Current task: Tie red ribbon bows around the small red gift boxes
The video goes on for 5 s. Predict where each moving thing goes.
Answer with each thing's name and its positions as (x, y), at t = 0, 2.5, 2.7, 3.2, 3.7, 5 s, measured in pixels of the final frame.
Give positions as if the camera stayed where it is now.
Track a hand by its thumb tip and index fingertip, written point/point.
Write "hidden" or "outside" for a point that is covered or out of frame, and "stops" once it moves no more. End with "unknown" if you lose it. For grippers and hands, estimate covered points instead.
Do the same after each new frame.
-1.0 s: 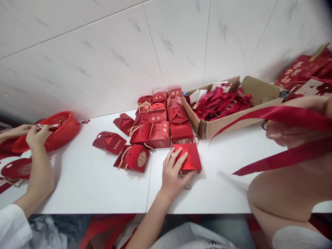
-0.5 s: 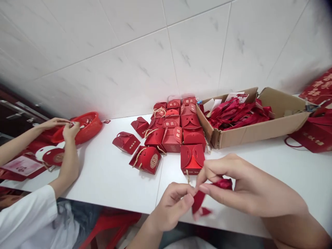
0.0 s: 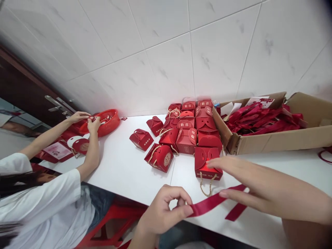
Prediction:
red gift box with red cord handle: (142, 139) (215, 178) (216, 177) (220, 179) (224, 183) (215, 183)
red satin ribbon: (215, 201) (312, 225) (275, 206) (265, 205) (259, 205) (255, 190)
left hand: (192, 209)/(190, 211) (211, 197)/(198, 161) (210, 181)/(208, 164) (214, 181)/(221, 169) (220, 172)/(223, 176) (198, 178)/(194, 165)
right hand: (223, 194)/(210, 173) outside (247, 170)/(259, 186) (234, 172)/(249, 183) (238, 174)/(238, 173) (211, 175)/(211, 183)

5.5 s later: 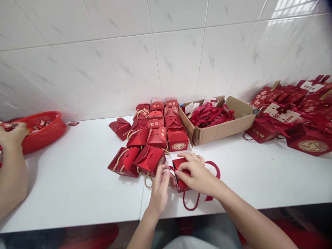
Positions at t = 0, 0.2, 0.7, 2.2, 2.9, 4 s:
red satin ribbon: (213, 166) (212, 166) (190, 168) (201, 162) (194, 141) (197, 145)
left hand: (168, 169)/(172, 171) (174, 165)/(173, 176) (155, 157)/(162, 155) (171, 132)/(159, 119) (193, 125)/(181, 104) (194, 140)/(197, 131)
right hand: (177, 172)/(181, 180) (177, 171)/(181, 180) (216, 168)/(215, 181) (206, 129)/(199, 130) (193, 126)/(189, 140) (204, 139)/(193, 143)

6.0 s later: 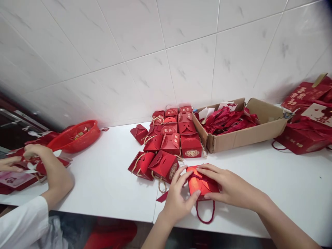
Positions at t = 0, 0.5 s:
left hand: (197, 191)/(193, 171) (199, 184)/(196, 171)
right hand: (207, 194)/(195, 171) (210, 187)/(200, 175)

